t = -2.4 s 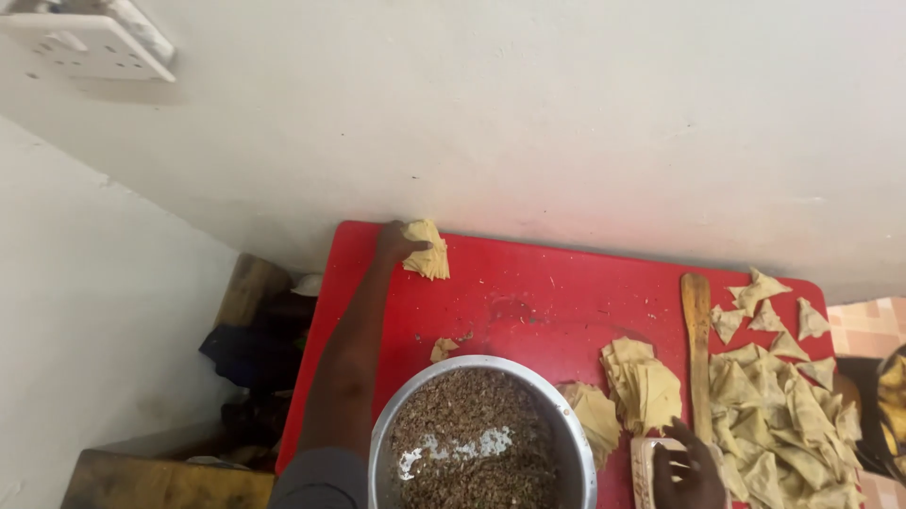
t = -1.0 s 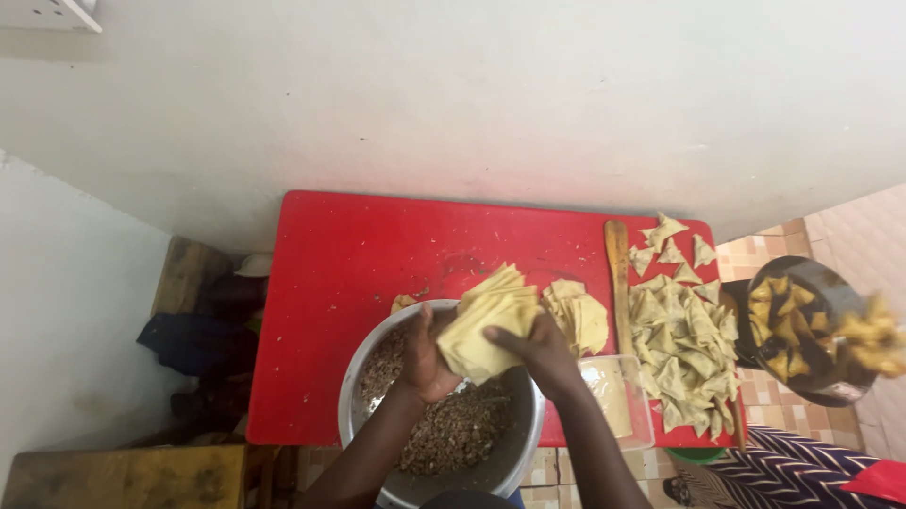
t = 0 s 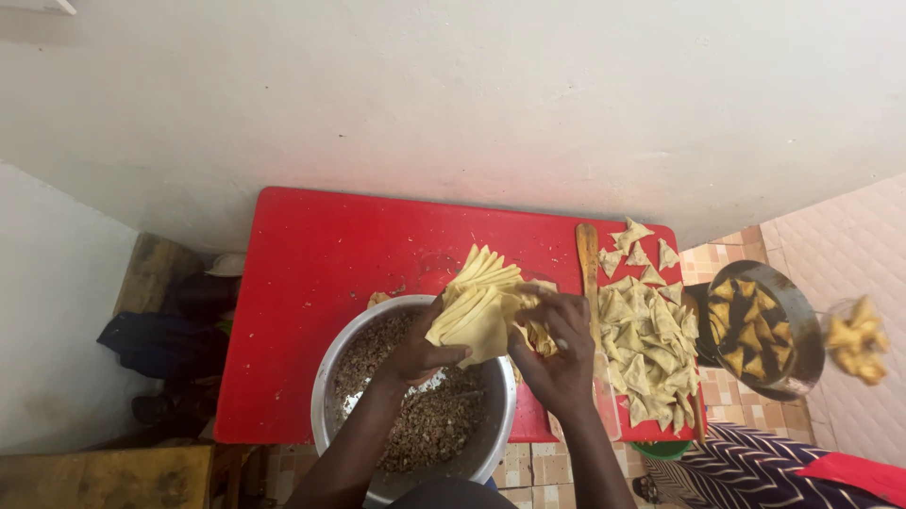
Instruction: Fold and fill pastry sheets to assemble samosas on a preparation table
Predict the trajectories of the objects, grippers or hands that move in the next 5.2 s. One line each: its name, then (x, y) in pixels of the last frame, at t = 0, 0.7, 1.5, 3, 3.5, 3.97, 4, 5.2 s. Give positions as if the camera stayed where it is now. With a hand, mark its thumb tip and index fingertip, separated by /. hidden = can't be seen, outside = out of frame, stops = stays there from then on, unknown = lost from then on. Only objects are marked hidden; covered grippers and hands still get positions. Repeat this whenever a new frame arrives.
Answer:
stack of pastry sheets: (476, 308) (478, 311) (489, 328) (495, 314) (485, 324) (429, 308) (430, 308) (477, 327)
single pastry sheet: hidden hidden hidden hidden (565, 351) (554, 312) stops
left hand: (472, 358)/(460, 290) (467, 368)/(459, 294) (465, 390)/(468, 299) (498, 348)/(481, 293) (469, 330)/(479, 300) (426, 331)/(417, 288) (426, 331)/(417, 286) (443, 344)/(468, 306)
right hand: (512, 323)/(514, 321) (510, 344)/(512, 347) (518, 335)/(518, 331) (511, 353)/(505, 329) (590, 349)/(593, 338) (564, 328)/(570, 328) (561, 326)/(568, 325) (576, 327)/(581, 315)

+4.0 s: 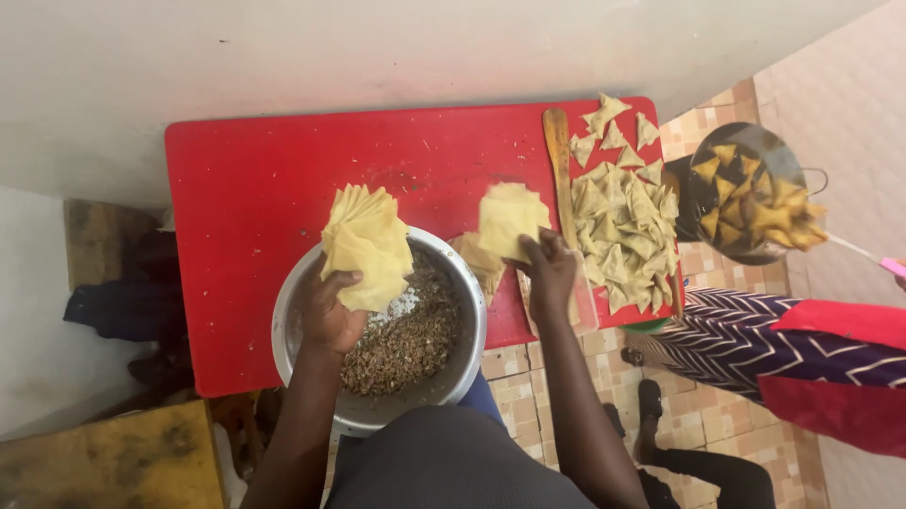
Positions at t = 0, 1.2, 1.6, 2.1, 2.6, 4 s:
stack of pastry sheets: (367, 247) (424, 259) (449, 254) (454, 265) (422, 250) (411, 250)
left hand: (364, 274)/(349, 224) (385, 285)/(412, 236) (440, 288)/(447, 243) (440, 303)/(445, 242) (406, 249)/(435, 231) (367, 260)/(418, 219)
right hand: (523, 238)/(531, 235) (535, 239)/(540, 225) (461, 273)/(448, 258) (464, 268)/(470, 264) (449, 326)/(440, 322) (447, 317)/(446, 316)

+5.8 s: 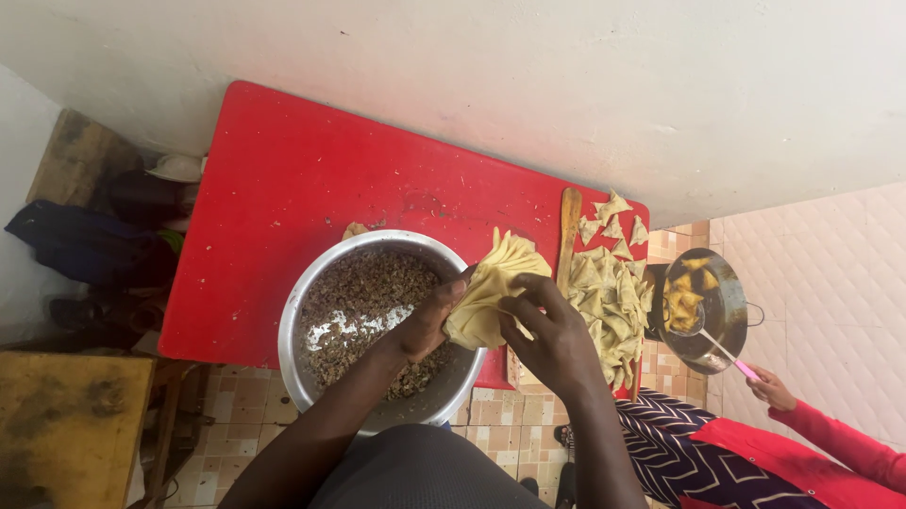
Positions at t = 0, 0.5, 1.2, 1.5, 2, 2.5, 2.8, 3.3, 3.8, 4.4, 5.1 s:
stack of pastry sheets: (493, 287) (495, 292) (460, 262) (453, 266) (460, 270) (497, 277) (509, 278) (501, 271) stops
single pastry sheet: hidden hidden (594, 296) (595, 246) (540, 271) stops
left hand: (463, 283)/(497, 261) (469, 284)/(506, 267) (455, 268)/(447, 245) (449, 275)/(441, 253) (451, 286)/(444, 260) (469, 312)/(479, 264) (470, 316)/(475, 266) (476, 314)/(477, 256) (477, 318)/(483, 253) (475, 318)/(476, 255) (469, 313)/(480, 257)
right hand: (505, 310)/(502, 307) (504, 314)/(499, 318) (600, 300)/(606, 287) (606, 280)/(609, 276) (563, 297)/(574, 295) (509, 290)/(512, 280) (517, 289)/(526, 298) (514, 303)/(520, 313) (508, 289)/(508, 283) (513, 291)/(511, 281) (510, 298)/(508, 299)

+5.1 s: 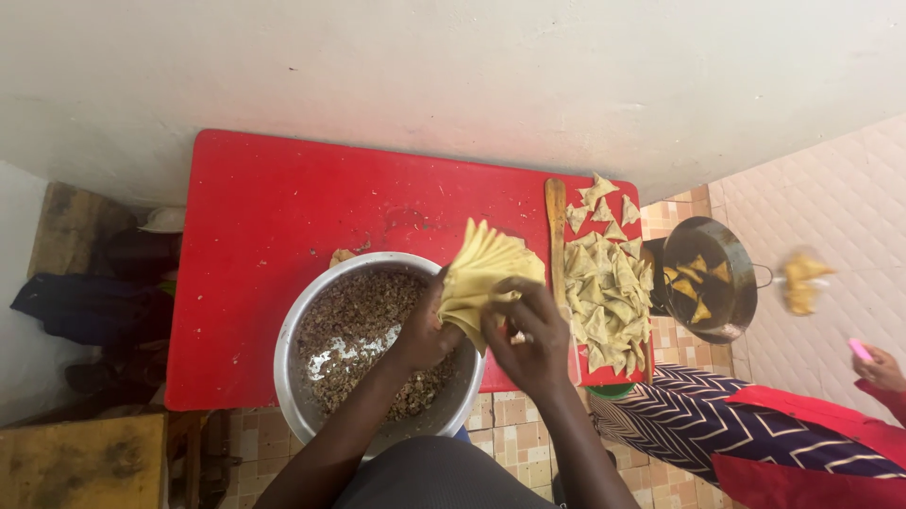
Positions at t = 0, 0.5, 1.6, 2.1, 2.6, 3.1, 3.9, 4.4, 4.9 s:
stack of pastry sheets: (480, 277) (477, 280) (475, 270) (491, 295) (437, 255) (433, 262) (491, 276) (468, 269) (468, 275)
single pastry sheet: hidden hidden hidden hidden (560, 329) (480, 292) hidden hidden hidden
left hand: (455, 325)/(458, 268) (460, 328)/(461, 273) (462, 319)/(455, 269) (486, 345)/(479, 288) (420, 258)/(422, 235) (419, 269)/(416, 240) (482, 299)/(480, 269) (476, 300)/(468, 261) (472, 308)/(468, 268)
right hand: (486, 308)/(484, 309) (517, 293)/(517, 292) (459, 326)/(483, 299) (496, 320)/(491, 303) (567, 334)/(572, 321) (482, 306)/(496, 305) (529, 283)/(533, 270) (515, 288)/(517, 281) (507, 286)/(506, 281)

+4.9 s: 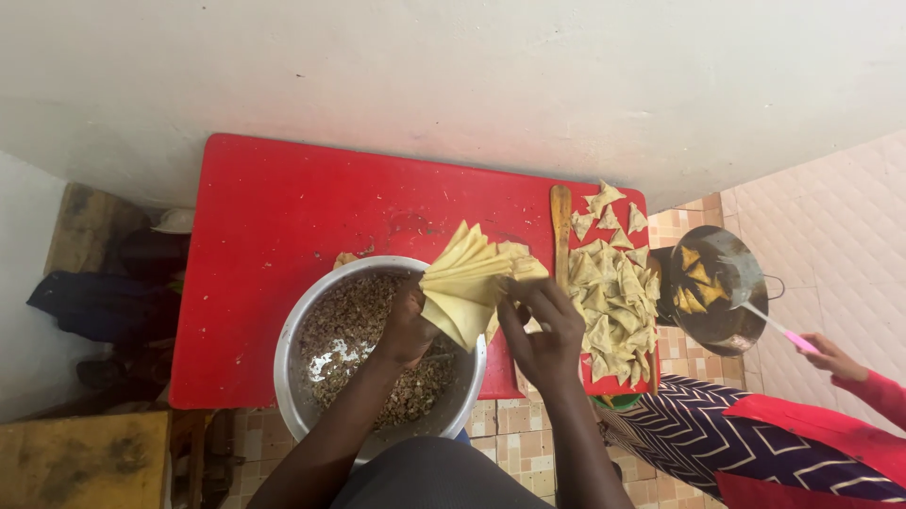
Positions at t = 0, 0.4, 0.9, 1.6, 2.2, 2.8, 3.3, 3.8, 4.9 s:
stack of pastry sheets: (464, 283) (464, 284) (468, 288) (467, 284) (481, 290) (480, 286) (482, 280) (479, 285) (481, 293)
left hand: (468, 315)/(466, 275) (468, 311)/(467, 273) (475, 320)/(472, 279) (474, 316)/(471, 282) (484, 317)/(486, 282) (488, 307)/(481, 285) (487, 309)/(479, 280) (483, 314)/(479, 282) (477, 325)/(476, 291)
right hand: (502, 295)/(501, 290) (491, 312)/(489, 315) (499, 318)/(494, 325) (477, 328)/(490, 295) (509, 310)/(516, 287) (512, 296)/(522, 277) (514, 303)/(510, 306) (523, 295)/(520, 292) (499, 326)/(495, 323)

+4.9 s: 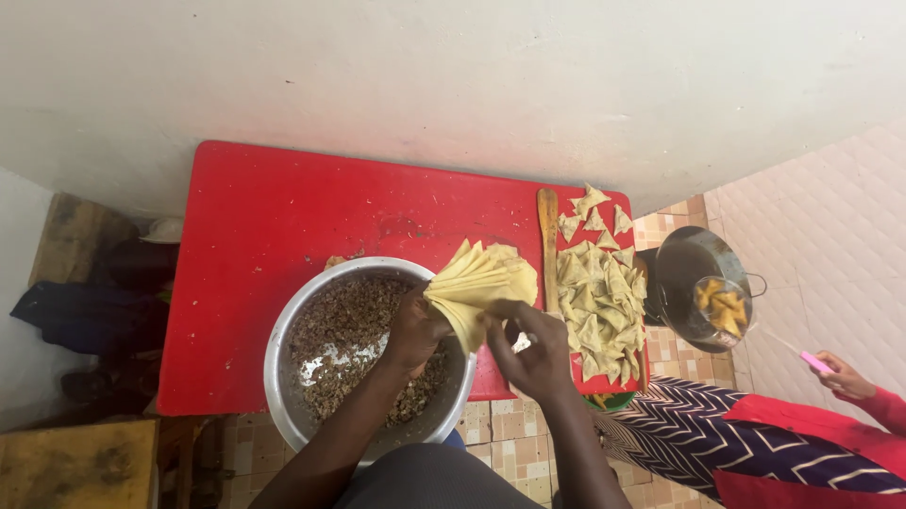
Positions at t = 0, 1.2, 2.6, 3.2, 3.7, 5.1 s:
stack of pastry sheets: (470, 288) (466, 281) (438, 272) (442, 294) (481, 285) (480, 315)
single pastry sheet: hidden hidden (532, 316) (517, 282) (519, 267) (519, 267)
left hand: (467, 321)/(465, 288) (472, 312)/(472, 287) (433, 267)/(432, 269) (438, 289)/(437, 286) (475, 308)/(474, 291) (454, 336)/(468, 317)
right hand: (488, 318)/(483, 315) (494, 306)/(487, 307) (552, 324)/(560, 316) (517, 296)/(518, 308) (522, 296)/(525, 280) (517, 308)/(516, 305)

